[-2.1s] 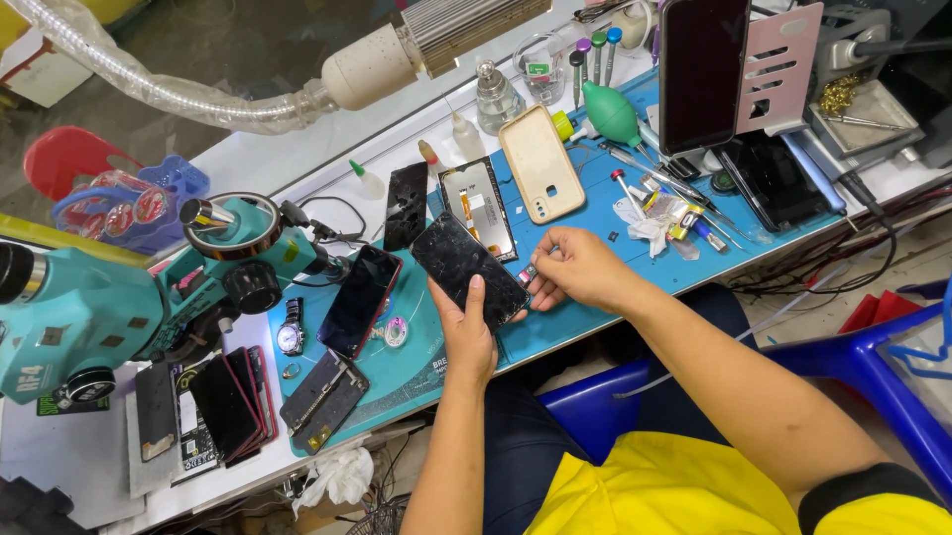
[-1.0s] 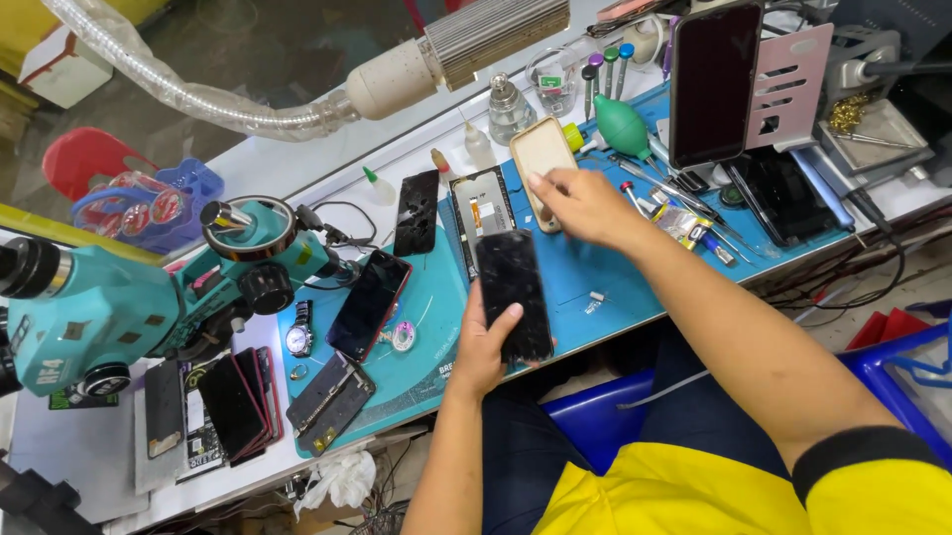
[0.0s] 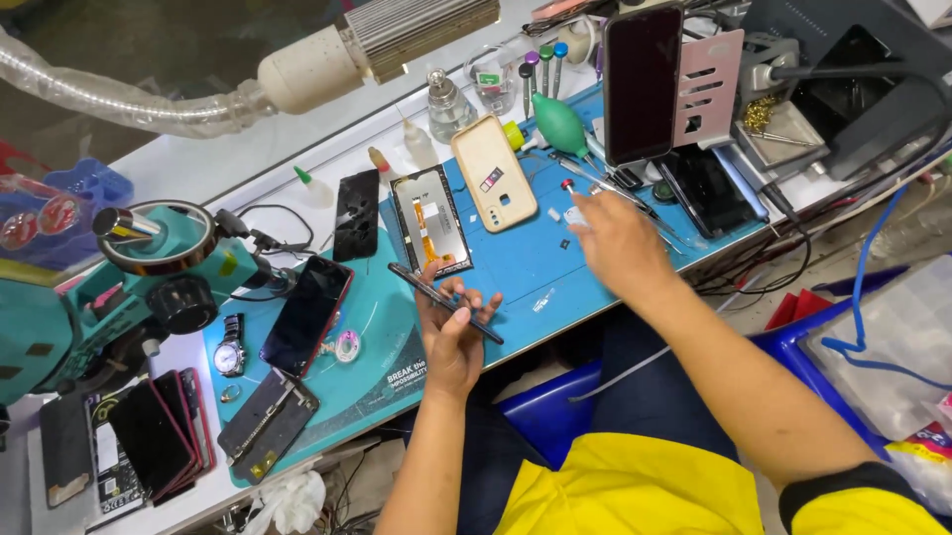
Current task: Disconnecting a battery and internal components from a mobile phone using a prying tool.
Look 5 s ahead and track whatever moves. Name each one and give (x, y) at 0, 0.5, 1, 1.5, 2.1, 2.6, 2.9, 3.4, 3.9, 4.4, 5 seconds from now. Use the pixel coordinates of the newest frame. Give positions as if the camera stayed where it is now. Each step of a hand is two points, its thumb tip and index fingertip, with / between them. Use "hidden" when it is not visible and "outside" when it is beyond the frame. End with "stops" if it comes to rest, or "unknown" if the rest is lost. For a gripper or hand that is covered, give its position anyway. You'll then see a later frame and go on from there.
flat metal prying tool: hidden hidden (646, 191) (577, 287) (571, 293) (537, 320) (534, 314) (550, 302) (566, 310) (527, 317) (509, 341)
yellow glue tube: (625, 224) (618, 220) (571, 203) stops
small crumpled white tissue: (576, 217) (600, 237) stops
left hand: (466, 306)/(435, 265) (465, 308)/(433, 267) (467, 308)/(438, 266) (465, 285)/(425, 284) (467, 287)/(404, 279) (473, 290)/(407, 284) (477, 290)/(410, 283) (451, 288)/(423, 289) (443, 292)/(409, 287) (456, 287)/(404, 283) (441, 288)/(400, 287)
right hand: (575, 227)/(577, 211) (631, 260)/(636, 259) (697, 192)/(691, 178) (524, 303)/(538, 293) (522, 308)/(529, 299) (512, 310)/(520, 319) (517, 308)/(529, 317) (513, 310)/(526, 313) (515, 315)/(536, 327) (509, 304)/(526, 323) (487, 304)/(487, 311)

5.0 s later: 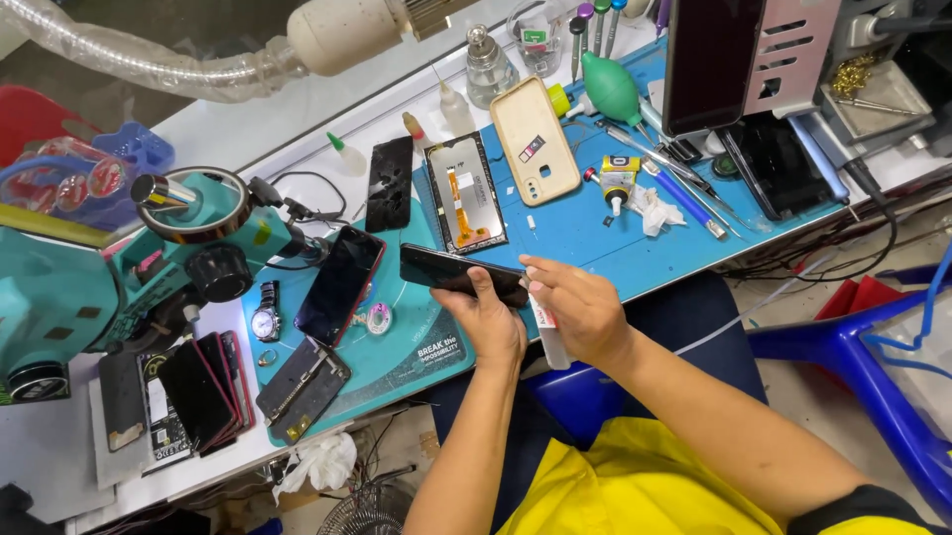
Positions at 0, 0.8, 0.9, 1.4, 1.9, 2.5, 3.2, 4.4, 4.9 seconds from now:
black phone with cracked screen: (463, 275) (463, 273) (467, 275) (467, 274) (466, 274) (467, 262) (518, 260) (516, 277) (503, 279)
flat metal prying tool: (547, 327) (541, 322) (544, 279) (537, 306) (534, 302) (661, 285) (608, 218) (582, 253) (599, 249)
left hand: (475, 265)/(433, 262) (480, 265)/(440, 260) (476, 267)/(440, 260) (486, 265)/(449, 256) (490, 267)/(447, 257) (501, 276)/(438, 241) (566, 264)/(502, 252) (558, 274)/(497, 269) (553, 266)/(487, 272)
right hand: (526, 287)/(525, 293) (517, 277)/(523, 293) (514, 267)/(531, 278) (508, 272)/(527, 304) (508, 276)/(515, 289) (609, 233)/(610, 243) (562, 237)/(570, 228) (557, 257)/(568, 260) (538, 265)/(559, 262)

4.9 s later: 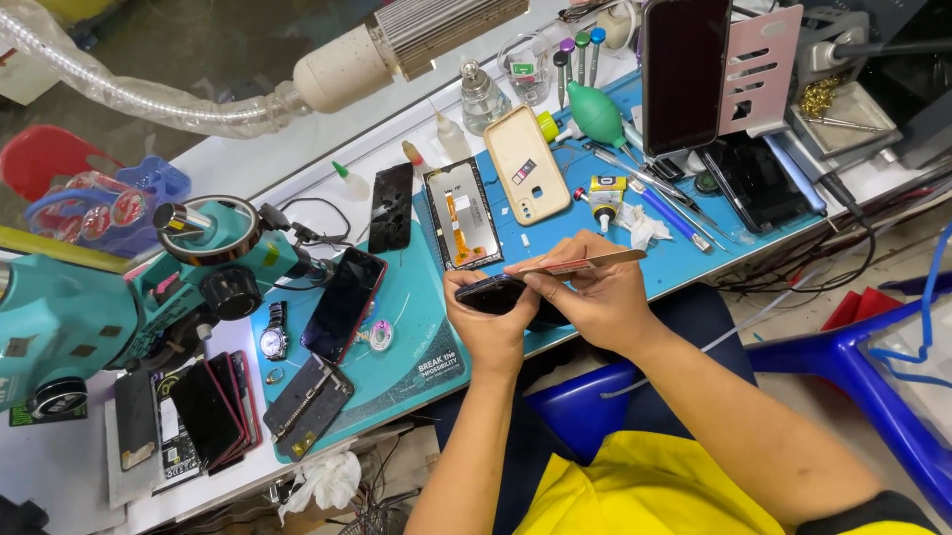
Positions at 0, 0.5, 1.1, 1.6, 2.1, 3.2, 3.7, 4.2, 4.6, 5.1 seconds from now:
black phone with cracked screen: (495, 294) (504, 301) (509, 294) (506, 304) (512, 308) (502, 306) (503, 306) (501, 305) (491, 303) (498, 308)
flat metal prying tool: (580, 263) (582, 266) (578, 282) (563, 253) (556, 248) (548, 250) (575, 253) (575, 267) (529, 319) (588, 254)
left hand: (542, 281)/(480, 288) (552, 288)/(487, 298) (501, 294)/(453, 283) (492, 269)/(445, 269) (492, 278)/(438, 262) (473, 274)/(424, 255) (492, 275)/(426, 264) (493, 272)/(426, 262) (498, 273)/(428, 261) (475, 281)/(409, 267)
right hand: (524, 279)/(544, 276) (541, 279)/(559, 277) (527, 273)/(541, 275) (520, 276)/(534, 277) (508, 288)/(523, 283) (506, 280)/(529, 273) (533, 267)/(559, 264) (537, 290)/(558, 281) (509, 309)/(536, 315) (556, 275)/(577, 273)

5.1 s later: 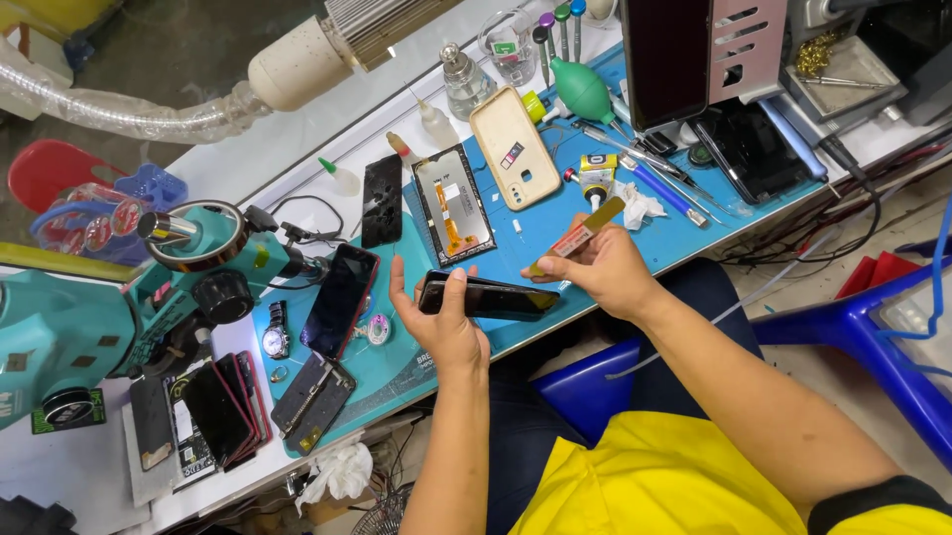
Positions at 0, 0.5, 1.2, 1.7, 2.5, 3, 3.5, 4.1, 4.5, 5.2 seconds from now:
black phone with cracked screen: (488, 297) (482, 290) (477, 286) (471, 283) (470, 283) (472, 287) (482, 286) (510, 280) (512, 274) (483, 266)
flat metal prying tool: (576, 238) (567, 247) (564, 255) (573, 238) (564, 261) (542, 323) (601, 269) (536, 287) (580, 293) (596, 262)
left hand: (462, 272)/(396, 262) (456, 263)/(389, 257) (468, 258)/(392, 242) (450, 256)/(383, 249) (452, 256)/(382, 252) (458, 265)/(382, 258) (483, 264)/(385, 246) (560, 287)/(409, 235) (458, 269)/(495, 261) (510, 269)/(434, 233)
right hand: (544, 261)/(565, 257) (534, 269)/(553, 265) (530, 276)/(551, 272) (529, 263)/(554, 255) (541, 268)/(556, 272) (525, 291)/(536, 303) (551, 280)/(544, 265) (545, 276)/(513, 261) (550, 274)/(536, 263) (566, 268)/(547, 258)

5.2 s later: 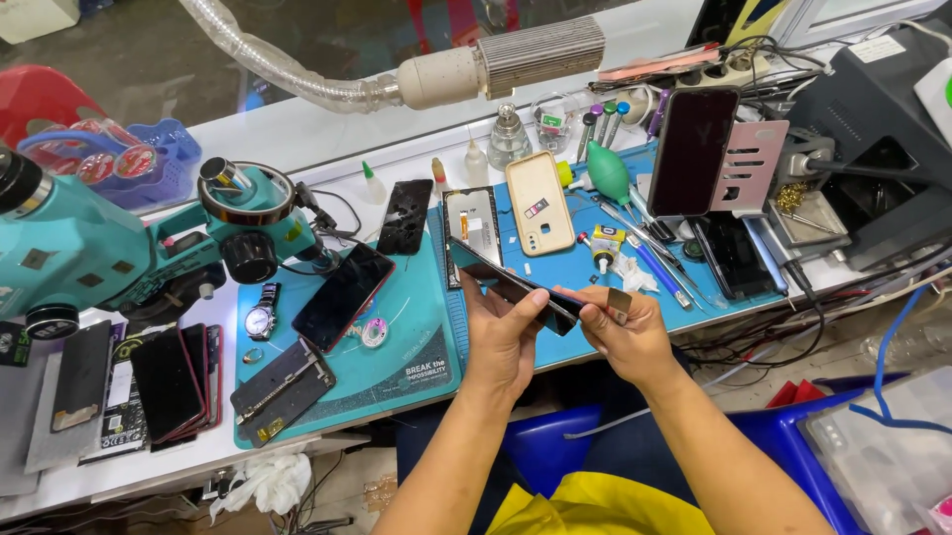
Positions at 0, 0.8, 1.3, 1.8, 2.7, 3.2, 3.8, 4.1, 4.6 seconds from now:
black phone with cracked screen: (515, 287) (492, 281) (498, 285) (499, 282) (515, 290) (494, 280) (496, 292) (493, 303) (501, 305)
flat metal prying tool: (616, 306) (607, 305) (559, 318) (581, 285) (568, 274) (535, 282) (577, 326) (588, 320) (597, 312)
left hand: (544, 293)/(474, 248) (553, 291)/(425, 259) (558, 289)/(435, 263) (556, 305)/(452, 257) (581, 309)/(464, 264) (548, 292)/(460, 266) (517, 313)/(472, 252) (486, 294)/(496, 256) (492, 303)/(494, 287)
right hand: (588, 305)/(573, 294) (557, 290)/(568, 290) (553, 296)/(555, 312) (546, 290)/(558, 291) (538, 266)/(553, 274) (519, 260)/(528, 280) (558, 308)/(540, 300) (568, 305)/(551, 297) (581, 303)/(569, 314)

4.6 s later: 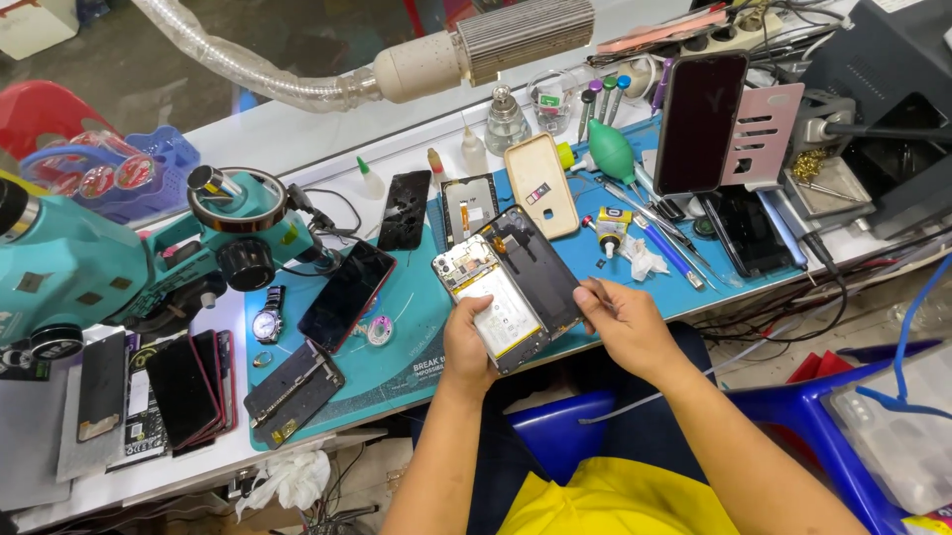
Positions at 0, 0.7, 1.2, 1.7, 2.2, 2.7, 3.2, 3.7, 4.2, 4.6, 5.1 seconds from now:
flat metal prying tool: (602, 299) (617, 283) hidden hidden hidden (649, 258) stops
red-capped precision screwdriver: (591, 224) (591, 224) (591, 224) (591, 224) (628, 215) (550, 260) (545, 261) (520, 260) (529, 255) (534, 253) (528, 264)
left hand: (492, 296)/(495, 279) (490, 301)/(491, 292) (501, 309)/(499, 296) (505, 311)/(503, 298) (509, 296)/(507, 285) (512, 300)/(513, 290) (515, 301)/(516, 290) (506, 302)/(507, 290) (506, 302)/(507, 289) stops
right hand: (584, 291)/(573, 303) (617, 288)/(611, 287) (615, 248)/(604, 237) (601, 239)/(605, 238) (610, 227)/(652, 180) (553, 262)/(546, 241) (538, 260)/(535, 247) (509, 269)/(532, 244) (538, 261)/(544, 250) (540, 251)/(553, 246) (524, 267)/(531, 262)

